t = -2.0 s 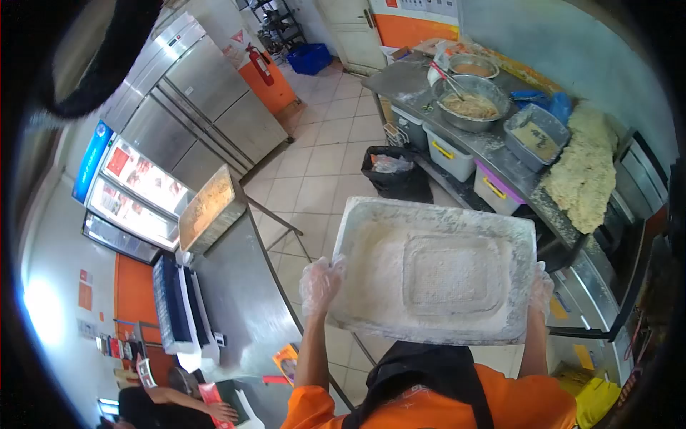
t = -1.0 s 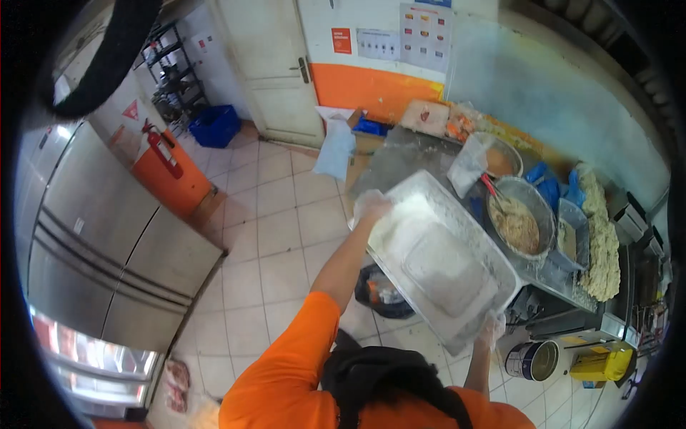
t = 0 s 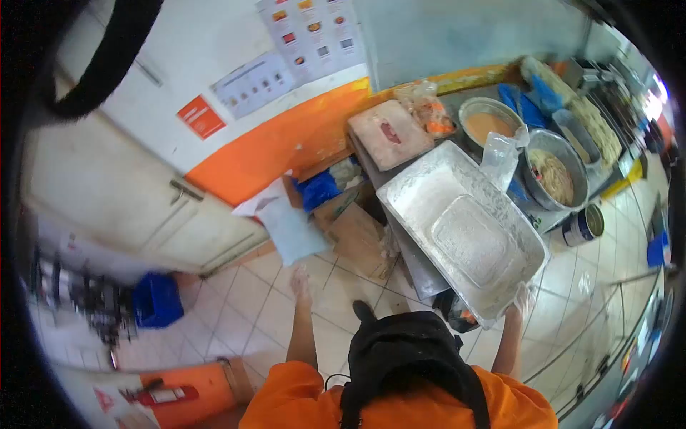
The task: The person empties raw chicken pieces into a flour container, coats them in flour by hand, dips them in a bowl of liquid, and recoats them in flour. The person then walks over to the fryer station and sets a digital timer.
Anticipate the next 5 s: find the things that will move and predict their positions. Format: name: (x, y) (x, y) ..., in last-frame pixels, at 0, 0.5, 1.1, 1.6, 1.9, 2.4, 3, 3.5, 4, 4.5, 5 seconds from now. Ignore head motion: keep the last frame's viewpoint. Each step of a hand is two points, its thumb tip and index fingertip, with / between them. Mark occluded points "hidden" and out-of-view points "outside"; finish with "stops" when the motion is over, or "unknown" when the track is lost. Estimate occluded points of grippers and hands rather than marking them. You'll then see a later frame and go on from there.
large white flour tub: (463, 231) (450, 216) stops
wire mesh basket: (472, 240) (458, 226) stops
clear and orange chicken bag: (431, 114) (431, 114) (435, 110) (424, 125) (429, 120) (460, 110) (482, 143) (477, 140) (490, 153) (487, 152) (478, 144)
small scissors: hidden (531, 220) (531, 220) (530, 219) (535, 216) (533, 184) (489, 162) (481, 152) (493, 173) (503, 191) (512, 208)
left hand: (300, 266)/(301, 261) (349, 142)/(348, 142) (434, 77)/(425, 75) (435, 102)/(426, 102) (435, 96)/(430, 91) (463, 95)/(464, 93) (487, 131)/(486, 126) (491, 131)/(489, 130) (500, 141)/(501, 143) (494, 131)/(491, 127) (485, 136)/(481, 135)
right hand: (516, 281)/(518, 277) (528, 277)/(531, 280) (535, 220)/(535, 219) (538, 218)/(537, 216) (544, 221)/(541, 220) (534, 193)/(541, 186) (487, 165)/(496, 164) (485, 161)/(491, 153) (458, 143)/(463, 139) (526, 210)/(534, 207) (487, 150)/(488, 152)

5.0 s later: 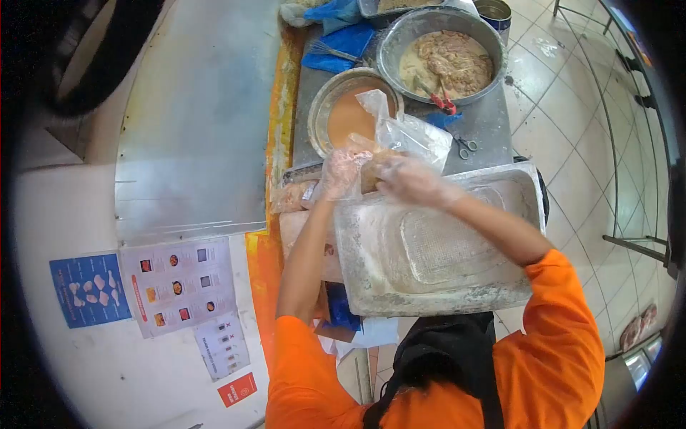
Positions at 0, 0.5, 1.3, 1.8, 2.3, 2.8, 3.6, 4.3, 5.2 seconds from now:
wire mesh basket: (450, 245) (450, 245) (450, 245) (450, 245) (458, 227) (510, 231) stops
clear and orange chicken bag: (371, 166) (348, 173) (261, 210) (282, 270) (300, 309) (356, 289) (367, 271) (413, 246) (411, 259)
left hand: (365, 160)/(362, 161) (308, 143)/(306, 147) (204, 179)/(205, 184) (216, 233)/(223, 250) (241, 285)/(246, 286) (323, 298)/(324, 294) (341, 269)/(360, 257) (386, 281)/(386, 266) (350, 270)/(356, 271)
right hand: (387, 182)/(389, 177) (320, 186)/(323, 187) (243, 244)/(245, 235) (347, 271)/(338, 254) (511, 198)/(512, 184) (348, 272)/(351, 248) (317, 301)/(326, 284) (446, 242)/(432, 228) (454, 252)/(455, 231)

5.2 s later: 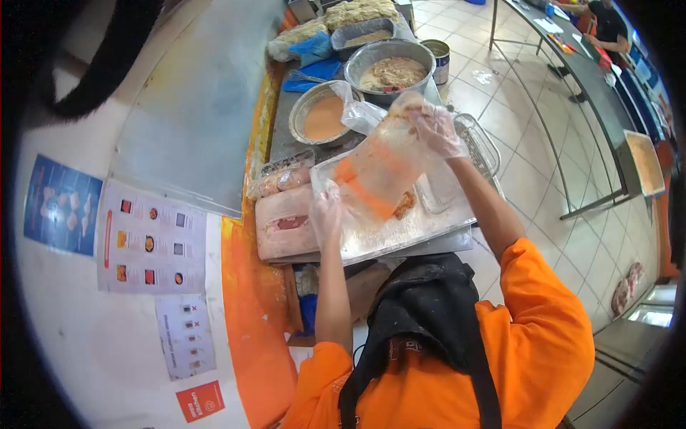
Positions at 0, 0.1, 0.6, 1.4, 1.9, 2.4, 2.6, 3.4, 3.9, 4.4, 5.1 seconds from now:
wire mesh basket: (461, 166) (461, 166) (461, 166) (461, 166) (461, 166) (461, 166) (461, 166) (464, 144) stops
clear and orange chicken bag: (384, 163) (387, 152) (515, 86) (486, 160) (473, 182) (467, 194) (467, 194) hidden hidden hidden hidden
pile of raw chicken pieces: (401, 204) (401, 204) (401, 204) (401, 204) (401, 204) (401, 204) (401, 204) (401, 204) (401, 204) (380, 178) (381, 183)
left hand: (333, 190)/(337, 201) (339, 206)/(344, 212) (407, 213)/(404, 214) (412, 216)/(400, 217) (401, 225)/(389, 223) (402, 242)/(393, 233) (406, 219)/(394, 225) (350, 201)/(341, 194) (381, 234)/(380, 231) (386, 213)/(389, 205) (383, 196)/(374, 184)
right hand: (410, 114)/(408, 112) (406, 101)/(398, 98) (538, 37)/(535, 32) (494, 174)/(490, 171) (471, 191)/(470, 187) (485, 173)/(483, 170) (504, 119)/(496, 122) (442, 131)/(433, 117) (424, 211)/(423, 206) (402, 183)/(404, 195) (387, 186)/(387, 191)

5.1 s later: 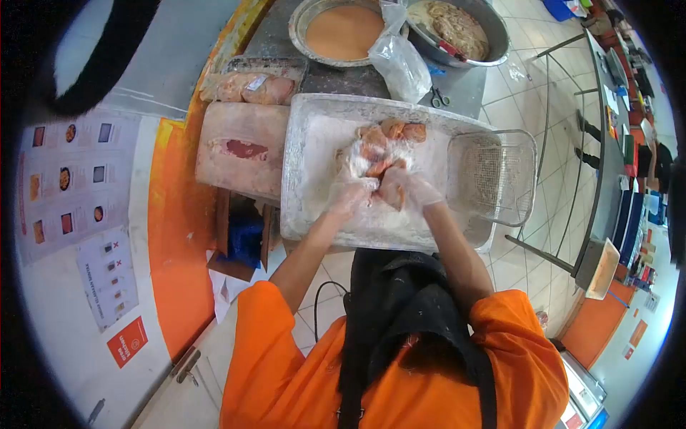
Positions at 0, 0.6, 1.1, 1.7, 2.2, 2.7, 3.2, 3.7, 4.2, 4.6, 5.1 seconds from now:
pile of raw chicken pieces: (382, 161) (375, 169) (371, 178) (359, 177) (353, 180) (353, 173) (361, 173) (354, 172) (363, 170) (362, 170) (359, 179)
left hand: (377, 181)/(371, 154) (358, 126)/(362, 127) (354, 159)/(349, 164) (350, 133)/(341, 134) (358, 174)/(355, 166) (341, 165)/(341, 159) (349, 163)/(345, 149) (355, 178)/(345, 155) (352, 171)/(358, 164) (342, 150)/(342, 142) (335, 163)/(339, 157)
right hand: (388, 171)/(383, 173) (420, 136)/(418, 132) (400, 174)/(392, 152) (390, 143)/(383, 130) (386, 175)/(381, 168) (404, 168)/(399, 160) (396, 164)/(395, 165) (375, 165)/(381, 163) (406, 174)/(409, 175) (418, 141)/(417, 143) (388, 152)/(390, 153)

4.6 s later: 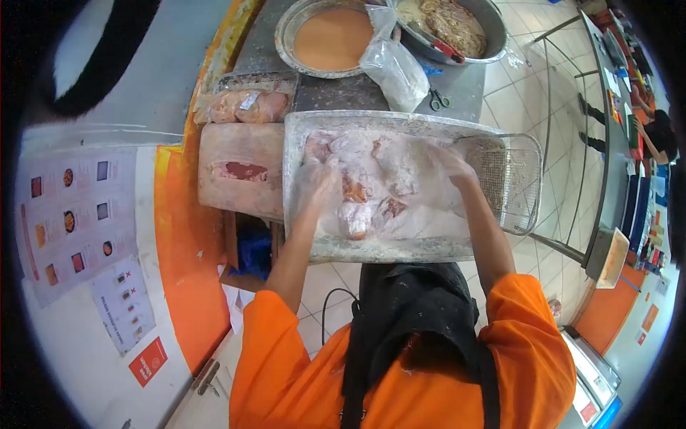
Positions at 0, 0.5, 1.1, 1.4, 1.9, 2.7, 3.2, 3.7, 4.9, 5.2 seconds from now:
pile of raw chicken pieces: (364, 182) (361, 192) (360, 191) (365, 191) (365, 195) (372, 197) (368, 196) (373, 193) stops
floured chicken piece: hidden hidden hidden hidden hidden hidden hidden hidden (309, 60) (322, 55)
left hand: (342, 167)/(341, 157) (335, 182)/(338, 173) (343, 197)/(339, 186) (359, 200)/(357, 191) (343, 147)/(330, 138) (344, 156)/(337, 150) (337, 158)/(341, 162) (350, 168)/(345, 158) (319, 56)/(313, 66) (323, 55)/(317, 59)
right hand: (419, 151)/(418, 153) (388, 167)/(391, 165) (410, 193)/(403, 192) (401, 205)/(392, 194) (363, 156)/(360, 141) (408, 186)/(401, 165) (399, 173)/(394, 160) (405, 200)/(406, 189) (349, 58)/(351, 63) (360, 42)/(363, 47)

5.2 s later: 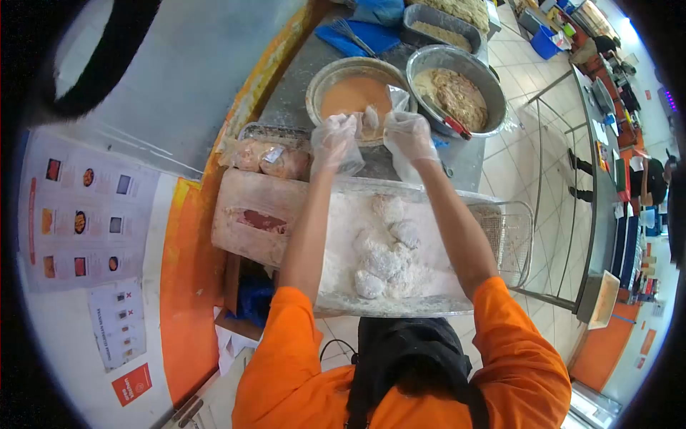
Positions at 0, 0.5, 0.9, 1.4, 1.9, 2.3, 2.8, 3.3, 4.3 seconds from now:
clear bag of white powder: (405, 150) (405, 150) (413, 149) (378, 135) (269, 74) (271, 111) stops
floured chicken piece: hidden hidden hidden (352, 274) (349, 286) (357, 286) (350, 234) (364, 241) (359, 109)
floured chicken piece: (405, 233) (405, 233) (405, 233) (405, 233) (405, 233) (405, 233) (405, 233) (438, 226) (381, 111)
left hand: (353, 124)/(346, 126) (339, 223)/(334, 217) (351, 247)/(351, 246) (357, 277)/(355, 266) (354, 297)/(352, 278) (362, 304)/(358, 289) (362, 234)/(355, 232) (378, 250)/(375, 247) (364, 121)/(357, 126)
right hand: (389, 118)/(390, 123) (420, 135)/(409, 128) (397, 135)/(386, 129) (373, 85)/(378, 83) (257, 63)/(252, 59) (235, 145)/(238, 140) (412, 210)/(412, 205) (419, 236)/(424, 220) (396, 126)/(395, 125)

